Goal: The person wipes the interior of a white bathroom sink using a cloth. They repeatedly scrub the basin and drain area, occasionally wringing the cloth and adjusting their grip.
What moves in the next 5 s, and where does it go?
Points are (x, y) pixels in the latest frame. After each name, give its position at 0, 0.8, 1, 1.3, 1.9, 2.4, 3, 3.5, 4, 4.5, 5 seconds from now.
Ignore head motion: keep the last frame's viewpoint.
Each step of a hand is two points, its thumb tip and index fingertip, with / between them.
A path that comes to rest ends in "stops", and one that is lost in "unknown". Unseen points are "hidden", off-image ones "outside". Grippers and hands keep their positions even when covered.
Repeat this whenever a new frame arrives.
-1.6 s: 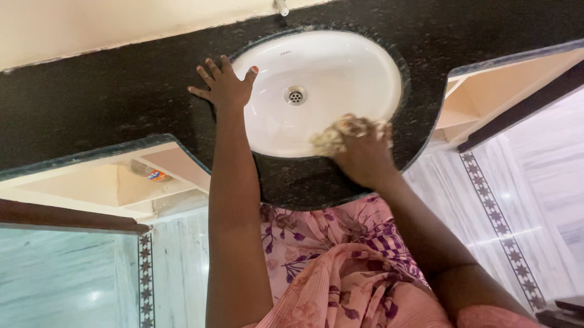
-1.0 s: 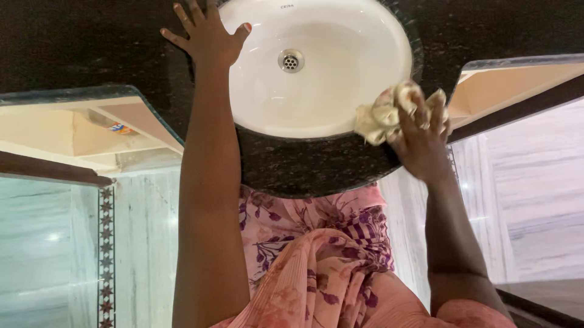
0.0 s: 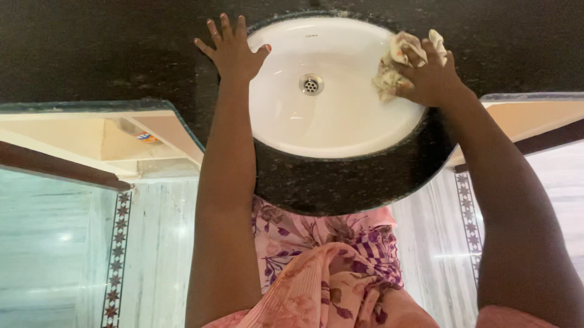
cream floral cloth: (408, 64) (382, 137) (425, 82) (386, 22) (316, 31) (426, 109) (306, 161) (359, 95) (288, 147) (416, 63) (303, 53)
left hand: (267, 48)/(240, 18) (269, 47)/(245, 25) (272, 50)/(248, 27) (277, 49)/(245, 20) (276, 42)/(246, 24) (278, 45)/(251, 24) (279, 53)/(252, 31) (287, 55)/(257, 27) (282, 52)/(252, 26) (287, 52)/(256, 27) (292, 46)/(260, 24)
right hand: (392, 92)/(395, 59) (373, 153)/(374, 130) (415, 99)/(418, 79) (374, 44)/(376, 10) (315, 61)/(308, 29) (409, 124)/(438, 110) (322, 173)/(314, 155) (348, 109)/(358, 83) (292, 145)/(283, 132) (404, 91)/(391, 71) (296, 84)/(286, 84)

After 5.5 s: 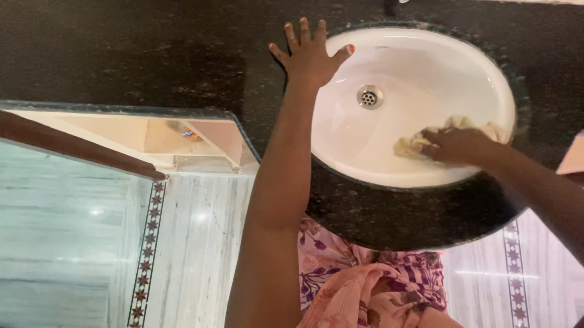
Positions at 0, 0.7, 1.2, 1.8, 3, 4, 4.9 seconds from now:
cream floral cloth: (443, 139) (508, 89) (321, 79) (445, 116) (505, 109) (277, 111) (286, 104)
left hand: (349, 51)/(320, 22) (338, 44)/(309, 20) (333, 31)/(302, 8) (333, 50)/(307, 24) (374, 94)/(351, 44) (320, 143)/(294, 100) (304, 126)/(280, 95)
right hand: (418, 146)/(420, 127) (469, 96)/(495, 63) (302, 95)/(307, 65) (435, 128)/(432, 105) (490, 130)/(493, 108) (278, 171)/(261, 125) (274, 158)/(260, 117)

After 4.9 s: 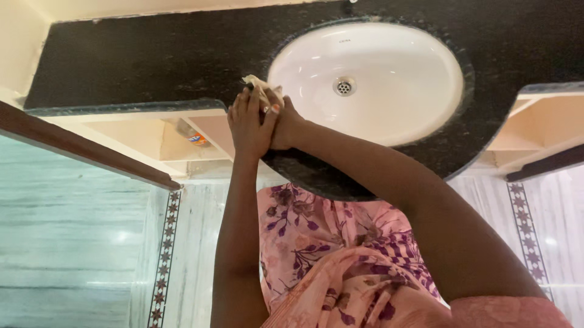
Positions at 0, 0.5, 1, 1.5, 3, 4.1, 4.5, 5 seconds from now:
cream floral cloth: (263, 93) (356, 157) (348, 154) (320, 146) (366, 14) (414, 111) (336, 137) (316, 92)
left hand: (278, 108)/(257, 86) (399, 193)/(378, 153) (365, 189)/(350, 152) (342, 174)/(318, 144) (286, 35)/(251, 21) (261, 24)/(226, 9) (291, 54)/(267, 34) (300, 57)/(276, 36)
right hand: (258, 141)/(244, 108) (306, 184)/(301, 152) (286, 206)/(277, 160) (312, 194)/(302, 162) (340, 24)/outside (404, 127)/(421, 103) (355, 143)/(361, 137) (297, 106)/(309, 98)

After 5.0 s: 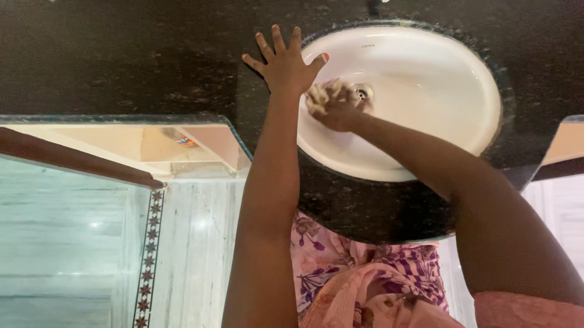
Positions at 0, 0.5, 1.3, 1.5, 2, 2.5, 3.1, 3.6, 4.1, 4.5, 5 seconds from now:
cream floral cloth: (334, 97) (423, 176) (321, 30) (300, 43) (481, 53) (435, 203) (490, 108) (310, 62) (456, 80) (387, 177) (379, 116)
left hand: (322, 60)/(293, 30) (310, 50)/(284, 29) (297, 35)/(264, 13) (299, 36)/(263, 14) (300, 34)/(266, 10) (305, 40)/(274, 20) (304, 43)/(277, 27) (302, 36)/(271, 19) (302, 37)/(274, 18) (302, 41)/(274, 23) (308, 49)/(280, 29)
right hand: (313, 115)/(323, 102) (423, 182)/(424, 169) (318, 74)/(311, 26) (299, 76)/(286, 48) (465, 76)/(494, 51) (409, 220)/(429, 196) (465, 126)/(497, 89) (306, 108)/(300, 68) (456, 110)/(485, 92) (410, 179)/(438, 179) (379, 113)/(387, 97)

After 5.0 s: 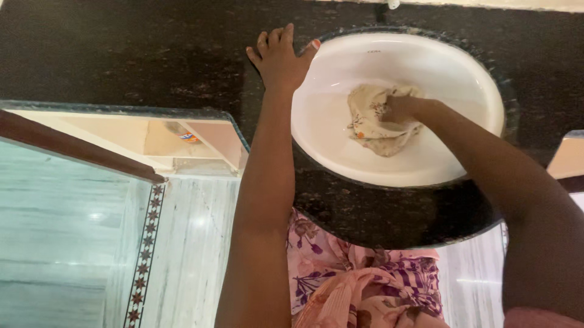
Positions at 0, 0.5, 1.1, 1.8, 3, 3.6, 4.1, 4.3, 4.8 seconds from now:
cream floral cloth: (381, 118) (367, 165) (422, 37) (408, 127) (383, 61) (355, 158) (370, 99) (316, 112) (436, 163)
left hand: (315, 47)/(289, 27) (313, 49)/(288, 25) (310, 51)/(288, 30) (317, 53)/(294, 31) (314, 51)/(292, 31) (309, 48)/(289, 28) (318, 52)/(298, 31) (318, 51)/(296, 28) (306, 38)/(289, 19)
right hand: (381, 115)/(390, 101) (380, 170)/(374, 161) (414, 72)/(413, 35) (403, 154)/(408, 145) (408, 69)/(385, 49) (382, 174)/(387, 162) (346, 116)/(349, 98) (309, 125)/(307, 100) (442, 167)/(436, 159)

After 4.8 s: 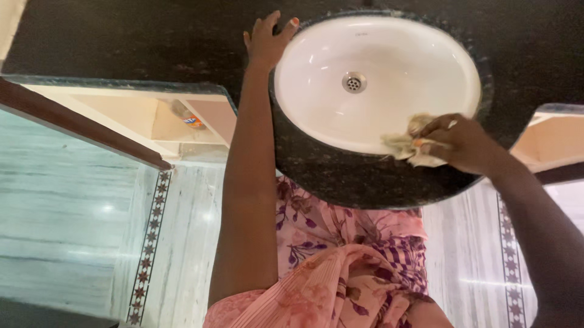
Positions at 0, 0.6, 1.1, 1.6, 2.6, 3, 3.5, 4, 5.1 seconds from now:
cream floral cloth: (418, 143) (324, 153) (254, 39) (253, 39) (257, 130) (309, 13) (451, 54) (371, 150) (299, 55)
left hand: (297, 29)/(282, 14) (369, 220)/(347, 158) (288, 58)/(257, 29) (281, 55)/(250, 30) (346, 99)/(310, 49) (318, 35)/(286, 3) (306, 42)/(282, 16) (308, 39)/(285, 17) (306, 30)/(276, 11)
right hand: (423, 146)/(419, 140) (338, 196)/(324, 164) (254, 78)/(246, 52) (266, 74)/(263, 55) (270, 158)/(251, 128) (295, 40)/(297, 11) (434, 78)/(449, 44) (353, 172)/(371, 140) (310, 69)/(293, 44)

